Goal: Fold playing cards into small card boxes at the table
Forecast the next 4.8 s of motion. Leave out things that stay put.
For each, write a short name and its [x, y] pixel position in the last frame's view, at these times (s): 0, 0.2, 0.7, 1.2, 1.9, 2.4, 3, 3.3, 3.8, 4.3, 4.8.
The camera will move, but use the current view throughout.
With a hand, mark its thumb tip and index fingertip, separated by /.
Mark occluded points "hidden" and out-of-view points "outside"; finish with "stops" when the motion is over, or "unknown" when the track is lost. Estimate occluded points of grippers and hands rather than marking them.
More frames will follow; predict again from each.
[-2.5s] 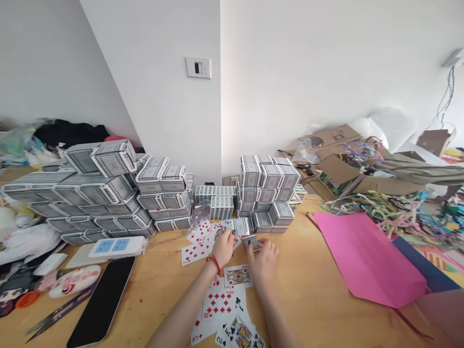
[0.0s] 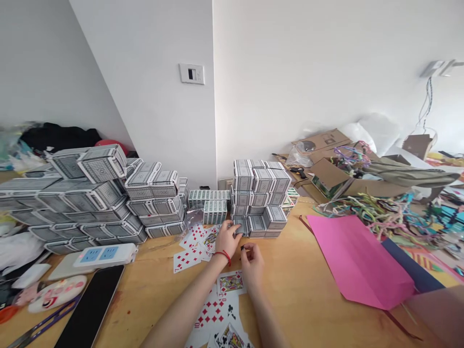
queen of hearts card pair: [231, 282] [231, 282] [231, 282] [231, 282] [222, 257] [213, 268] [217, 256] [218, 253] [236, 249] [222, 255] [215, 267]
loose face-up playing cards: [218, 319] [218, 319] [218, 319] [212, 317] [215, 290] [211, 297] stops
left hand: [239, 235]/[241, 227] [240, 237]/[241, 227] [224, 249]/[228, 240] outside/[252, 328] [219, 268]/[219, 247] [209, 286]/[206, 258] [211, 267]/[212, 252] [216, 263]/[212, 246] [215, 266]/[210, 244] [206, 255]/[211, 258] [204, 255]/[209, 254]
right hand: [244, 249]/[244, 248] [244, 249]/[243, 249] [251, 247]/[251, 247] [253, 247]/[254, 247] [236, 254]/[236, 252] [230, 259]/[226, 255] [235, 255]/[233, 251] [230, 254]/[230, 247] [243, 247]/[244, 254] [231, 252]/[232, 254] [224, 259]/[228, 257]

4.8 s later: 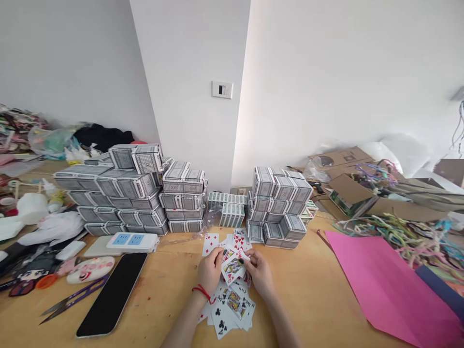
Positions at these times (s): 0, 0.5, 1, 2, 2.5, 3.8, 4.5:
right hand: [242, 260]/[245, 260] [246, 255]/[245, 261] [244, 257]/[244, 263] [239, 266]/[239, 274] [239, 267]/[236, 269] [243, 265]/[240, 271] [239, 267]/[236, 265]

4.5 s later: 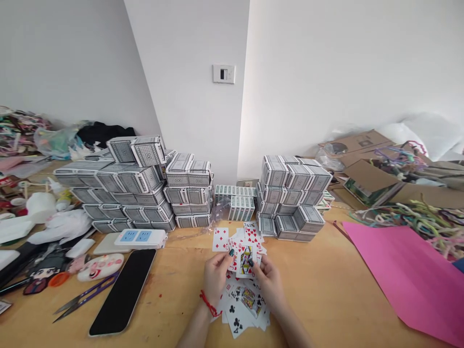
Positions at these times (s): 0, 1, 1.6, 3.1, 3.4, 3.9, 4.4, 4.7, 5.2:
left hand: [234, 255]/[234, 266] [233, 254]/[232, 264] [232, 254]/[236, 254] [233, 256]/[239, 255] [234, 256]/[241, 255] [236, 258]/[240, 257] [238, 258]/[241, 258] [237, 259]/[240, 257] [235, 257]/[236, 263]
right hand: [253, 262]/[249, 259] [245, 260]/[244, 256] [252, 255]/[248, 260] [250, 258]/[248, 263] [251, 258]/[251, 263] [251, 258]/[251, 263] [250, 259]/[249, 263] [250, 259]/[250, 267] [248, 261]/[252, 270]

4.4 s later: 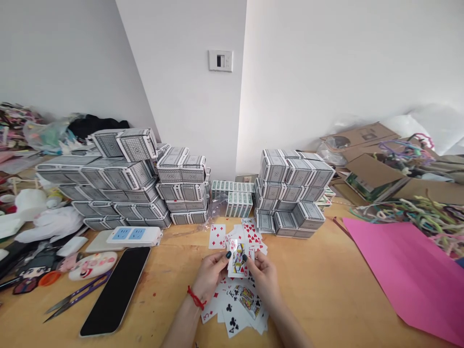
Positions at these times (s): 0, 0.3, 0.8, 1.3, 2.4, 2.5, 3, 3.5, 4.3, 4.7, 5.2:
queen of hearts card pair: [239, 259] [237, 260] [235, 263] [234, 264] [232, 269] [231, 269] [236, 258] [236, 259] [234, 259] [238, 259] [239, 257]
left hand: [234, 258]/[237, 256] [233, 257]/[236, 255] [231, 256]/[232, 261] [225, 257]/[229, 260] [223, 255]/[223, 269] [222, 254]/[221, 270] [231, 258]/[228, 273] [230, 256]/[231, 255] [227, 255]/[228, 260] [231, 262]/[232, 268] [232, 265]/[233, 272]
right hand: [247, 258]/[246, 262] [246, 258]/[246, 266] [244, 260]/[248, 269] [241, 263]/[244, 270] [236, 268]/[246, 278] [237, 267]/[247, 277] [245, 259]/[252, 269] [244, 259]/[249, 268] [245, 259]/[243, 263] [245, 258]/[243, 261] [244, 259]/[240, 254]

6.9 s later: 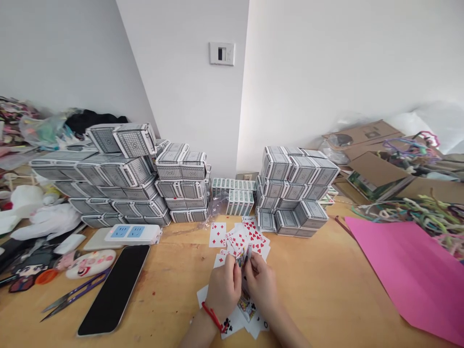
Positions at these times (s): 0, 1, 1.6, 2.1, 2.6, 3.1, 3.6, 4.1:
left hand: [235, 267]/[237, 274] [236, 267]/[238, 276] [235, 264]/[239, 270] [236, 264]/[239, 269] [237, 265]/[240, 271] [238, 265]/[241, 271] [240, 268]/[243, 272] [243, 271]/[247, 270]
right hand: [246, 259]/[246, 267] [249, 259]/[246, 259] [250, 259]/[251, 265] [252, 257]/[251, 261] [251, 255]/[250, 258] [252, 255]/[250, 259] [253, 255]/[249, 253] [255, 256]/[250, 255]

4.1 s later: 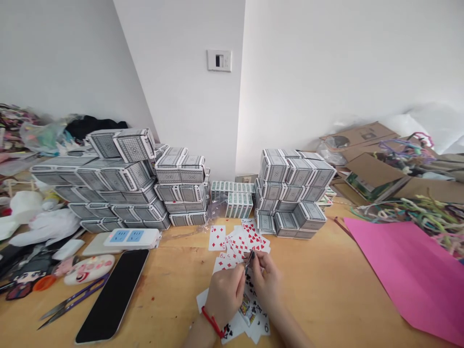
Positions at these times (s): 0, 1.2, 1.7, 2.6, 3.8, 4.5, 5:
right hand: [254, 259]/[250, 258] [257, 259]/[254, 264] [257, 257]/[251, 254] [254, 258]/[248, 259] [250, 260]/[248, 273] [248, 261]/[244, 268] [250, 260]/[246, 270]

